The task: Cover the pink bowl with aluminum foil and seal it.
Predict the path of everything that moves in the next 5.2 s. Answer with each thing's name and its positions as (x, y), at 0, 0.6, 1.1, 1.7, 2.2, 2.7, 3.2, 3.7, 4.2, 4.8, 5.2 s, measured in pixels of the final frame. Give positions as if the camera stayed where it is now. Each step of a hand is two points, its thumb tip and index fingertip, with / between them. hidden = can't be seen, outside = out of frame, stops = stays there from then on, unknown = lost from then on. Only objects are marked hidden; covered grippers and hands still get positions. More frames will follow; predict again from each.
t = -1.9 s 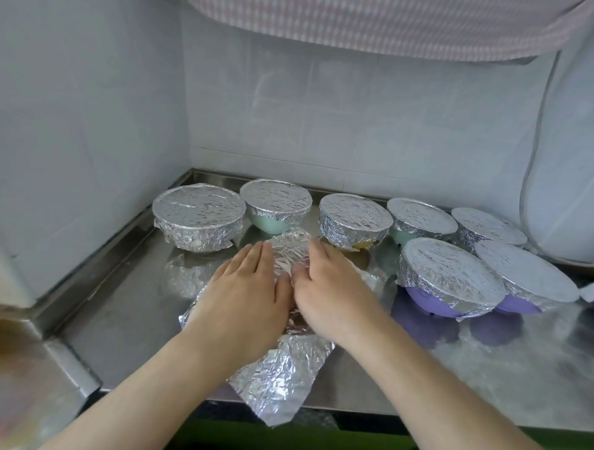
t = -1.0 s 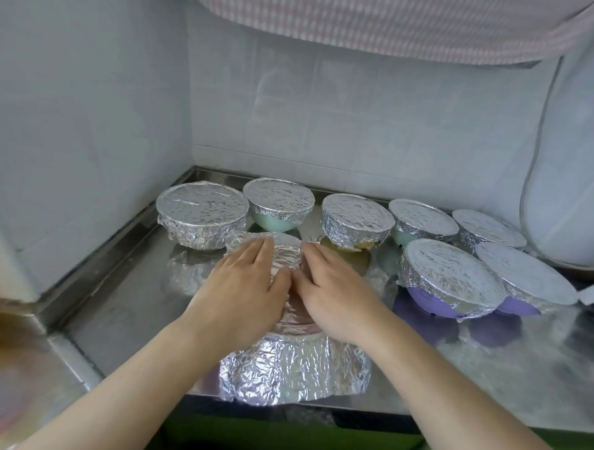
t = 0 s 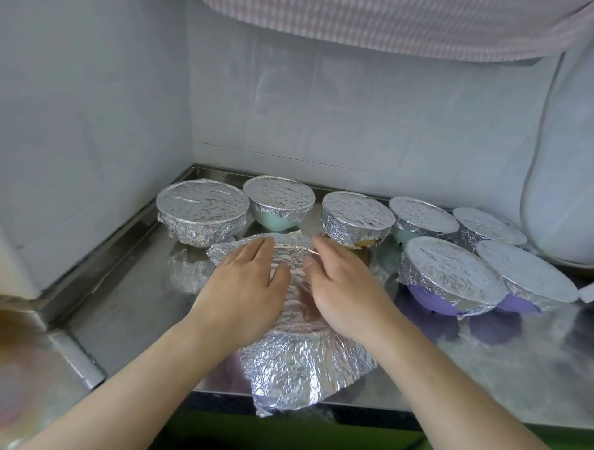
pink bowl: (296, 315) (297, 316) (305, 316) (305, 317) (306, 316) (312, 317) (309, 326) (306, 327) (306, 328) (301, 323) (316, 323)
aluminum foil sheet: (296, 311) (297, 308) (303, 302) (304, 299) (305, 290) (311, 286) (311, 283) (308, 281) (309, 281) (304, 299) (319, 285)
left hand: (265, 280)/(256, 284) (269, 275)/(265, 287) (298, 271)/(283, 248) (294, 270)/(286, 245) (301, 273)/(289, 239) (318, 350)/(310, 336) (302, 331)/(301, 331) (309, 337)/(303, 326) (308, 336)/(302, 326) (252, 304)/(263, 309) (317, 330)/(318, 321)
right hand: (308, 255)/(310, 233) (312, 262)/(312, 255) (309, 257)/(303, 246) (306, 246)/(296, 235) (322, 254)/(328, 242) (316, 336)/(321, 338) (323, 328)/(325, 332) (319, 325)/(320, 328) (321, 325)/(327, 328) (358, 303)/(348, 303) (342, 322)/(340, 327)

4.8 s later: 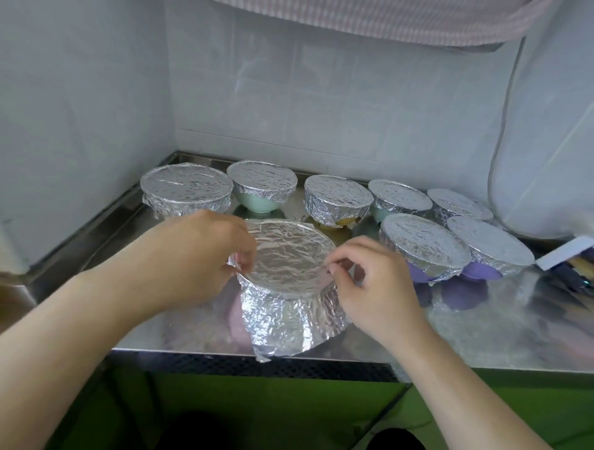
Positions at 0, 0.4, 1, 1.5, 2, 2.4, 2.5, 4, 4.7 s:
pink bowl: (284, 286) (297, 283) (297, 280) (296, 281) (297, 287) (300, 289) (299, 289) (291, 295) (284, 294)
aluminum foil sheet: (286, 264) (299, 249) (298, 246) (300, 247) (299, 249) (302, 246) (301, 246) (297, 253) (292, 250)
left hand: (238, 269)/(248, 272) (298, 289)/(298, 279) (275, 285)/(279, 281) (295, 285)/(292, 280) (289, 281)/(286, 281) (301, 289)/(293, 286) (295, 283)/(291, 285) (286, 290)/(284, 280) (278, 289)/(279, 281)
right hand: (336, 267)/(327, 267) (322, 284)/(319, 287) (308, 286)/(310, 284) (310, 285)/(310, 285) (321, 282)/(320, 285) (311, 287)/(316, 288) (317, 288)/(321, 288) (306, 288)/(317, 289) (292, 287)/(305, 288)

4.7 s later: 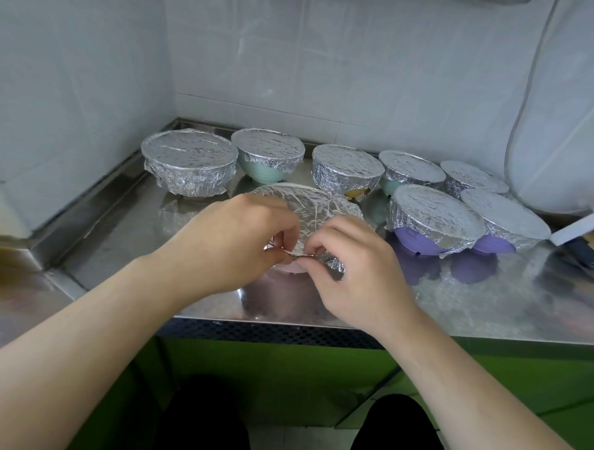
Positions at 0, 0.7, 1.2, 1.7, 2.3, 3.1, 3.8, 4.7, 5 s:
pink bowl: (294, 262) (298, 261) (300, 260) (300, 261) (299, 261) (296, 260) (306, 255) stops
aluminum foil sheet: (303, 216) (306, 214) (306, 211) (307, 212) (306, 211) (307, 215) (313, 223) stops
left hand: (287, 257)/(289, 247) (297, 260)/(291, 249) (299, 256)/(295, 248) (300, 253)/(295, 247) (292, 252)/(290, 249) (305, 261)/(303, 250) (301, 256)/(294, 249) (309, 269)/(303, 251) (303, 263)/(297, 251)
right hand: (302, 254)/(315, 256) (307, 256)/(314, 256) (314, 253)/(321, 253) (309, 252)/(322, 251) (307, 254)/(324, 253) (315, 256)/(319, 258) (323, 261)/(333, 258) stops

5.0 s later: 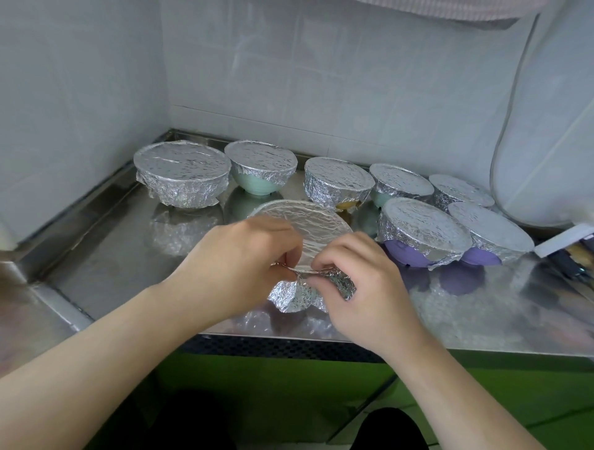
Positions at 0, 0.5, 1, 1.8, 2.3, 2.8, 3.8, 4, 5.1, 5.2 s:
pink bowl: (300, 267) (301, 267) (298, 265) (292, 255) (293, 258) (292, 259) (292, 259) (299, 265) (304, 271) (304, 272)
aluminum foil sheet: (304, 234) (305, 234) (302, 232) (295, 223) (296, 226) (295, 227) (297, 222) (300, 227) stops
left hand: (294, 276)/(288, 265) (296, 273)/(288, 265) (295, 270)/(289, 262) (295, 266)/(289, 254) (281, 260)/(280, 254) (283, 262)/(280, 257) (307, 272)/(301, 256) (294, 263)/(291, 260) (303, 266)/(295, 260) (304, 269)/(295, 261)
right hand: (310, 275)/(322, 273) (320, 271)/(328, 273) (317, 268)/(324, 269) (309, 257)/(314, 257) (301, 264)/(311, 261) (309, 260)/(317, 265) (312, 258)/(313, 264) (324, 259)/(323, 258) (327, 259)/(331, 265) (323, 261)/(328, 266)

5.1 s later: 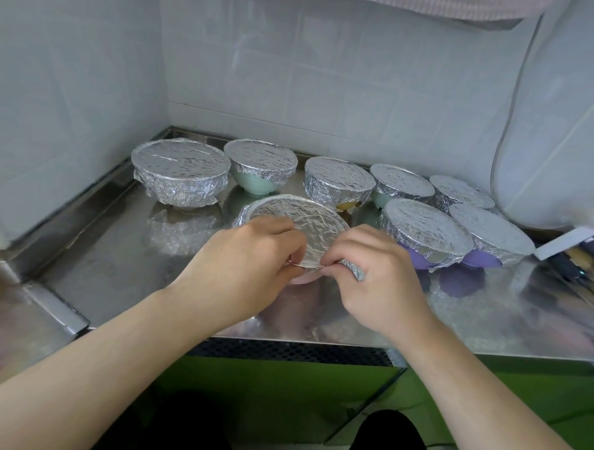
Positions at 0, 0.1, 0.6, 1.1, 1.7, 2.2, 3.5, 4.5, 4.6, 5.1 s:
right hand: (327, 261)/(332, 267) (323, 263)/(329, 268) (311, 268)/(320, 269) (319, 264)/(328, 270) (318, 271)/(323, 273) (328, 267)/(327, 268) (323, 269)/(329, 272) stops

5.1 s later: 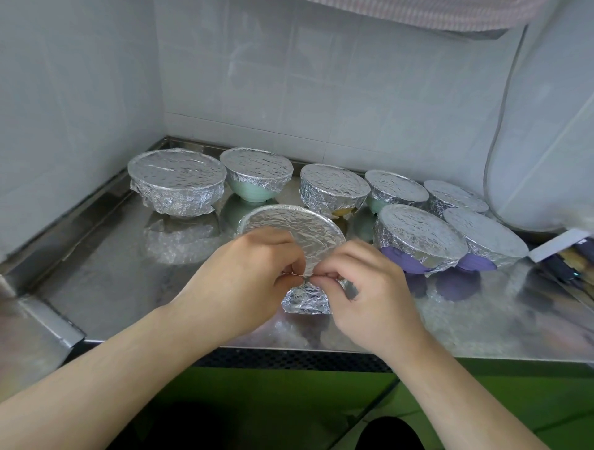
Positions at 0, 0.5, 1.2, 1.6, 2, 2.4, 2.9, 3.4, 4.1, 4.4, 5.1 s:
left hand: (299, 278)/(297, 276) (294, 280)/(293, 277) (303, 283)/(297, 276) (304, 285)/(297, 276) (292, 296)/(292, 272) (281, 297)/(287, 272) (295, 283)/(289, 273) (302, 285)/(298, 278) stops

